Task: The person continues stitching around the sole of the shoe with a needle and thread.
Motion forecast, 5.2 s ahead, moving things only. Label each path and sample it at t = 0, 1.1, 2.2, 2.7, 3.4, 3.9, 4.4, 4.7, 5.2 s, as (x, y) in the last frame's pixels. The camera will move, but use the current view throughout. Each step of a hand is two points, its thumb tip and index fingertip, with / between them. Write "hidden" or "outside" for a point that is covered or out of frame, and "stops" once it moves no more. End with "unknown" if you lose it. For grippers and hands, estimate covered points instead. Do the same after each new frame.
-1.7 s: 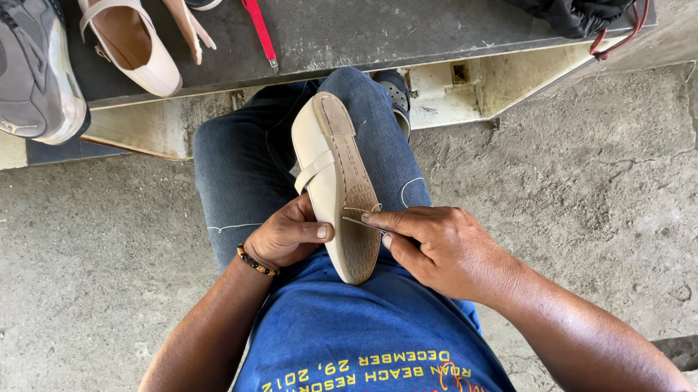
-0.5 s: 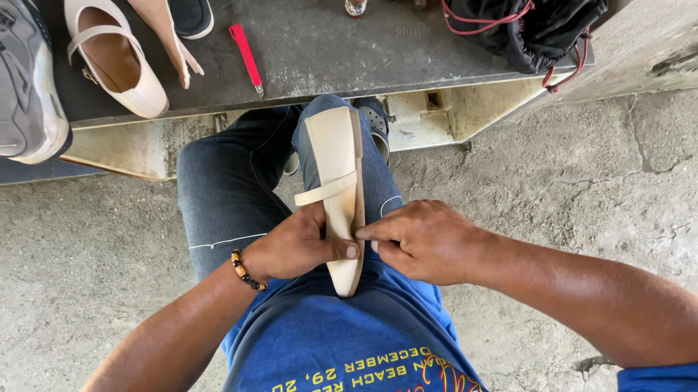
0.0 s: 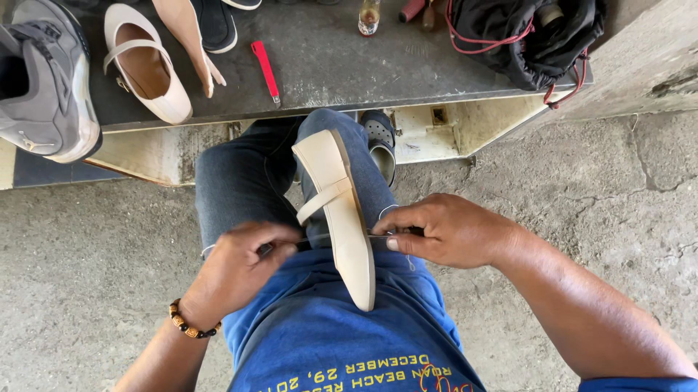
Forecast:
cream Mary Jane shoe: (342, 216) (345, 207) stops
stitching awl with dark handle: (390, 234) (403, 232) (385, 237) (394, 227) (426, 251) (627, 274) (447, 237) (389, 214) (381, 221)
white thread: (384, 212) (386, 212) (372, 226) (376, 224) (389, 223) (412, 215) (386, 228) (331, 237) (331, 218)
left hand: (296, 249)/(299, 223) (344, 232)/(351, 228) (335, 249)/(312, 193) (358, 262)/(342, 199) (362, 262)/(345, 200) (362, 264)/(343, 203) (368, 254)/(341, 239) (317, 247)/(304, 262) (316, 218)/(297, 233)
right hand: (392, 236)/(377, 233) (378, 243)/(409, 238) (362, 251)/(374, 251) (400, 229)/(390, 224) (421, 238)/(405, 238) (689, 259)/(649, 241) (423, 230)/(414, 243) (355, 243)/(393, 232) (360, 238)/(387, 236)

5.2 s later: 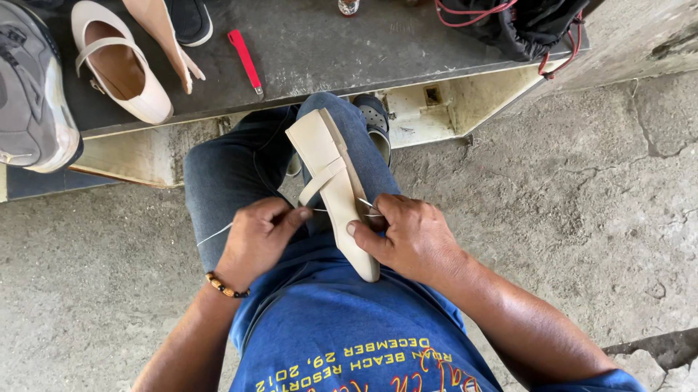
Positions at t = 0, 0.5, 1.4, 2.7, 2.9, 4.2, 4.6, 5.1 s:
stitching awl with dark handle: (373, 209) (416, 201) (369, 235) (377, 224) (386, 219) (398, 221) (466, 202) (387, 229)
white thread: (320, 210) (369, 204) (369, 204) (369, 204) (369, 204) (383, 205) (403, 215) (271, 206)
left hand: (307, 211)/(289, 227) (352, 242)/(349, 223) (336, 243)/(341, 218) (369, 237)/(367, 220) (366, 235)/(363, 218) (348, 235)/(353, 227) (353, 239)/(357, 233) (211, 197)/(205, 200)
right hand: (352, 228)/(380, 225) (392, 200)/(386, 197) (383, 245)/(359, 227) (388, 227)/(370, 225) (388, 224)/(374, 225) (381, 223)/(425, 229) (418, 219)/(420, 223) (355, 254)/(377, 246)

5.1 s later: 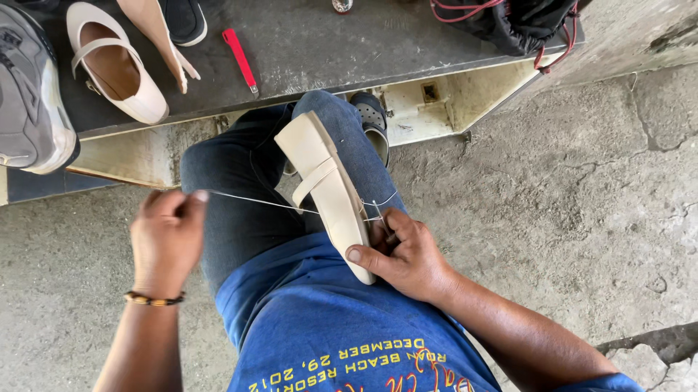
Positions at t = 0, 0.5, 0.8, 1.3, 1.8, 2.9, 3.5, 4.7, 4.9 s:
stitching awl with dark handle: (385, 225) (378, 205) (384, 214) (391, 224) hidden (379, 208) (419, 193) (366, 235) (369, 236)
white thread: (267, 203) (360, 209) (367, 212) (367, 219) hidden (325, 220) (371, 204) stops
left hand: (208, 195)/(202, 198) (347, 253)/(322, 188) (350, 252)/(324, 187) (351, 252)/(327, 189) (352, 252)/(326, 191) (329, 225)/(315, 225) (353, 241)/(352, 216) (344, 250)/(345, 230) (355, 250)/(356, 231)
right hand: (352, 250)/(375, 242) (391, 215)/(381, 209) (393, 216)/(382, 212) (398, 226)/(386, 224) unknown

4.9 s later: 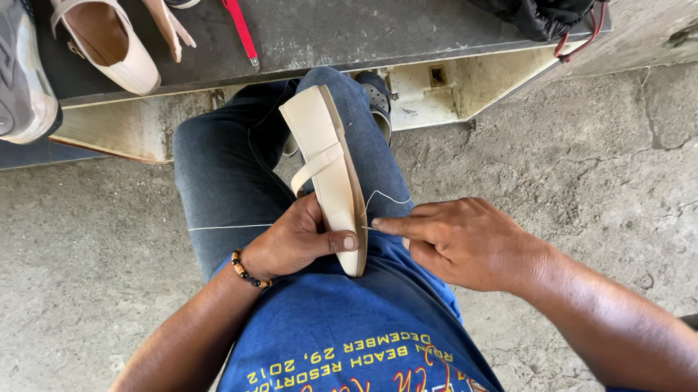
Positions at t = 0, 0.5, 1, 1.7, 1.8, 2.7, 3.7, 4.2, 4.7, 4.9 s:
cream Mary Jane shoe: (329, 179) (337, 176) (346, 174) (349, 176) (348, 177) (297, 214) (292, 212) stops
stitching awl with dark handle: (373, 229) (379, 228) (406, 214) (397, 216) (396, 217) (381, 224) (343, 218) (354, 226) (497, 173) (347, 213)
white thread: (377, 193) (377, 193) (334, 219) (391, 196) (392, 197) (336, 218) (313, 217) (324, 221) (360, 206) (310, 197)
left hand: (356, 242)/(357, 221) (366, 240)/(366, 223) (316, 223)/(298, 198) (358, 220)/(363, 216) (357, 222)/(364, 215) (304, 224)/(307, 227) (252, 228)/(247, 211) (285, 236)/(282, 220) (278, 244)/(275, 249) (220, 259)/(209, 277)
right hand: (408, 236)/(376, 223) (402, 232)/(372, 226) (418, 215)/(395, 211) (403, 217)/(410, 221) (400, 215)/(409, 221) (368, 220)/(366, 236) (351, 220)/(341, 215) (364, 227)/(352, 227) (510, 194)/(499, 196) (345, 225)/(332, 202)

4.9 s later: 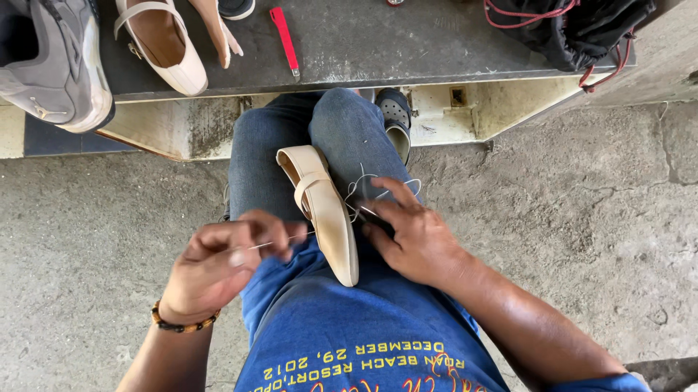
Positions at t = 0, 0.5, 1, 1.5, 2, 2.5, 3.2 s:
cream Mary Jane shoe: (324, 213) (323, 212) (319, 210) (321, 198) (310, 199) (313, 201) (323, 209)
stitching awl with dark handle: (376, 219) (365, 220) (362, 214) (407, 208) (356, 225) (602, 190) (411, 237)
white thread: (358, 198) (361, 225) (353, 225) (371, 204) (333, 214) (386, 203) (388, 238)
left hand: (262, 251)/(250, 268) (317, 235)/(314, 223) (278, 212)/(260, 225) (339, 252)/(340, 228) (325, 241)/(333, 219) (318, 226)/(330, 214) (339, 234)/(346, 230)
right hand: (374, 230)/(363, 207) (332, 246)/(367, 231) (336, 254)/(365, 240) (392, 219)/(388, 224) (346, 230)/(337, 214) (625, 141)/(630, 123) (392, 231)/(397, 249)

